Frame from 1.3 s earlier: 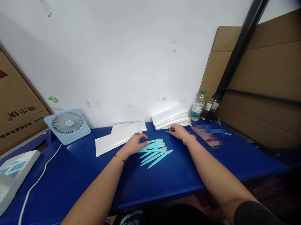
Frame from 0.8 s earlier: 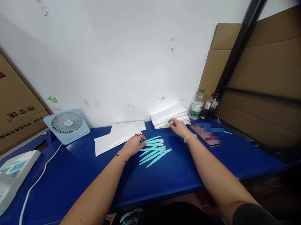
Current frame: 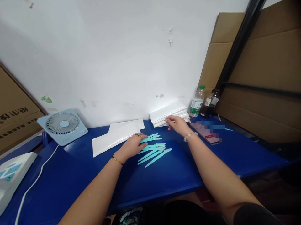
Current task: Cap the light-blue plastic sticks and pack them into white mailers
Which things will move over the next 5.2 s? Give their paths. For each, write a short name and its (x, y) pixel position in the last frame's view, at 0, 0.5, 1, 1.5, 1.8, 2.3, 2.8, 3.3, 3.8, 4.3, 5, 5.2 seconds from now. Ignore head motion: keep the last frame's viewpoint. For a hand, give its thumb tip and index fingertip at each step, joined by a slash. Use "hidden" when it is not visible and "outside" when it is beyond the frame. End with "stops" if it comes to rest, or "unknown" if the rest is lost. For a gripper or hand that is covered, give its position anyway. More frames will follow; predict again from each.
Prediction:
bunch of light-blue sticks: (154, 152) (154, 152) (154, 152) (154, 152) (154, 152) (154, 152) (155, 148) (152, 147) (154, 136) (151, 144) (166, 122) (173, 108)
white bubble mailer: (113, 141) (113, 141) (113, 141) (113, 141) (113, 141) (113, 141) (113, 141) (113, 141) (113, 141) (113, 141) (124, 130) (126, 135)
light-blue plastic stick: (150, 137) (148, 137) (148, 136) (147, 131) (148, 130) (149, 130) hidden hidden hidden hidden hidden hidden
small clear cap: (166, 121) (163, 126) (161, 127) (161, 127) (160, 127) (158, 128) hidden hidden hidden hidden hidden hidden
left hand: (148, 143)/(149, 137) (142, 140)/(140, 141) (144, 140)/(142, 141) (139, 132)/(141, 134) (139, 132)/(141, 133) (139, 132)/(142, 133) (152, 157)/(149, 138) (147, 151)/(146, 148) (151, 144)/(150, 144) (161, 156)/(157, 155) (129, 135)/(124, 123) (128, 126)/(136, 125)
right hand: (166, 121)/(165, 123) (164, 128)/(164, 127) (163, 129)/(163, 128) (164, 127)/(164, 127) (164, 127)/(163, 127) (161, 129)/(161, 129) (161, 137)/(161, 137) (156, 150)/(153, 146) (159, 123)/(152, 118) (146, 146)/(142, 147) (158, 119)/(158, 122) (169, 98)/(167, 107)

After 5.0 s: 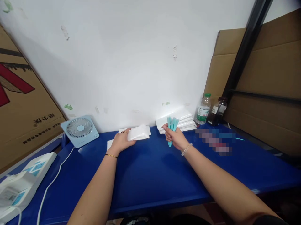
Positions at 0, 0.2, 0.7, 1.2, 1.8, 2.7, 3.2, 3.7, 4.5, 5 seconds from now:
bunch of light-blue sticks: (172, 129) (178, 116) (151, 107) hidden hidden hidden hidden hidden hidden hidden
white bubble mailer: (132, 136) (135, 140) (136, 147) (136, 149) (145, 147) (166, 121) (164, 119) hidden hidden hidden
white bubble mailer: hidden hidden hidden hidden hidden hidden hidden (144, 133) (133, 139) (141, 127)
left hand: (136, 141)/(132, 129) (136, 132)/(144, 132) (135, 136)/(151, 132) (131, 136)/(151, 133) (147, 142)/(152, 138) (125, 133)/(134, 132) (136, 132)/(142, 133) (149, 142)/(150, 129) (128, 120)/(116, 111) (137, 101)/(124, 90)
right hand: (164, 126)/(164, 129) (174, 107)/(172, 116) (141, 105)/(141, 111) (143, 112)/(145, 115) (153, 113)/(148, 105) (164, 113)/(166, 109) (178, 111)/(180, 104) (165, 126)/(170, 121) (163, 135)/(165, 137) (154, 157)/(151, 139)

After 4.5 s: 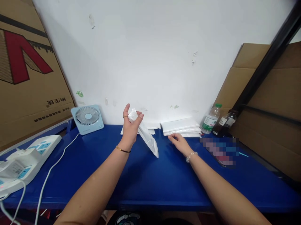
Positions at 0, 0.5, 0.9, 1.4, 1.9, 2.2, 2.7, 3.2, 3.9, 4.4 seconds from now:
white bubble mailer: (145, 134) (153, 124) (138, 117) (98, 148) (122, 152) stops
bunch of light-blue sticks: hidden (161, 150) (154, 152) (161, 151) (165, 152) (172, 158) stops
light-blue plastic stick: hidden hidden (155, 165) (155, 165) (160, 163) (177, 149) (171, 140) (169, 141) stops
left hand: (142, 115)/(129, 105) (155, 98)/(142, 85) (148, 97)/(140, 75) (131, 146)/(132, 128) (141, 155)/(139, 154) (160, 147)/(158, 147) (162, 140)/(162, 139) (164, 149)/(162, 147) (161, 143)/(160, 140) (166, 144)/(164, 142)
right hand: (169, 136)/(170, 138) (158, 156)/(156, 138) (158, 155)/(155, 143) (164, 153)/(160, 145) (171, 155)/(166, 149) (170, 149)/(168, 147) (177, 136)/(181, 142) (170, 150)/(172, 149) (180, 142)/(181, 141) (179, 150)/(180, 148)

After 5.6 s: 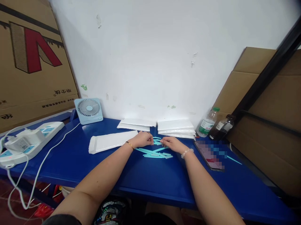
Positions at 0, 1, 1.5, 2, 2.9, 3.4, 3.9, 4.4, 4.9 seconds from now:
light-blue plastic stick: hidden hidden (146, 151) (146, 151) (146, 151) (155, 148) (154, 139) hidden hidden
light-blue plastic stick: hidden hidden hidden hidden (159, 160) (159, 160) (159, 160) (161, 143) (160, 138)
small clear cap: hidden hidden hidden hidden hidden hidden hidden (167, 143) (166, 137)
left hand: (153, 144)/(151, 144) (158, 146)/(156, 147) (151, 148)/(150, 144) (152, 143)/(150, 143) (155, 143)/(153, 144) (149, 152)/(148, 150) (155, 146)/(154, 140) (158, 145)/(157, 146) (154, 141)/(152, 141)
right hand: (161, 141)/(165, 146) (165, 148)/(168, 148) (170, 141)/(172, 142) (164, 145)/(167, 149) (166, 146)/(168, 147) (164, 145)/(165, 147) (169, 139)/(170, 139) (168, 142)/(168, 146) (167, 137)/(168, 139)

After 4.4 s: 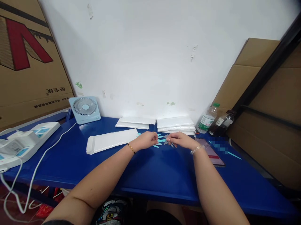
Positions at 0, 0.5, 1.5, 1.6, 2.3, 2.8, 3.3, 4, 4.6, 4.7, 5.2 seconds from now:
light-blue plastic stick: (161, 141) (159, 136) (158, 131) (158, 132) (156, 151) (157, 154) stops
light-blue plastic stick: hidden hidden hidden hidden hidden hidden (154, 136) (158, 135) (149, 148) stops
small clear cap: (167, 141) (166, 135) (168, 128) (167, 129) (165, 143) (167, 152) stops
left hand: (158, 143)/(157, 144) (154, 139)/(152, 139) (155, 134)/(155, 138) (156, 134)/(156, 138) (153, 140)/(152, 140) (151, 138)/(150, 140) (150, 135)/(149, 138) (151, 134)/(150, 136) (148, 144)/(148, 142) (147, 144)/(147, 143) (148, 139)/(148, 139)
right hand: (168, 139)/(168, 143) (167, 134)/(167, 137) (172, 130)/(172, 128) (171, 130)/(171, 129) (168, 143)/(168, 142) (170, 143)/(171, 144) (165, 139)/(166, 140) (166, 136)/(166, 137) (162, 146)/(165, 147) (161, 146)/(163, 148) (163, 141)/(165, 141)

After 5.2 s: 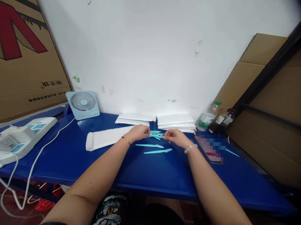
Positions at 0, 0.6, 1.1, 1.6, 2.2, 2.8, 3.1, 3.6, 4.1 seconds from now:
light-blue plastic stick: (156, 134) (149, 150) stops
light-blue plastic stick: hidden hidden hidden (157, 133) (158, 135) (152, 143) stops
light-blue plastic stick: hidden hidden hidden hidden hidden hidden hidden (157, 134) (152, 142)
left hand: (149, 136)/(148, 135) (152, 136)/(151, 134) (151, 135)/(150, 135) (150, 134)/(150, 134) (151, 135)/(150, 135) (154, 141)/(152, 138) (150, 138)/(150, 137) (151, 133)/(150, 134) (153, 139)/(152, 137)
right hand: (164, 138)/(166, 138) (173, 134)/(174, 136) (173, 141)/(174, 141) (168, 136)/(167, 136) (168, 136)/(166, 136) (168, 137)/(167, 137) (169, 139)/(169, 139) (164, 136)/(165, 137) (170, 136)/(169, 137)

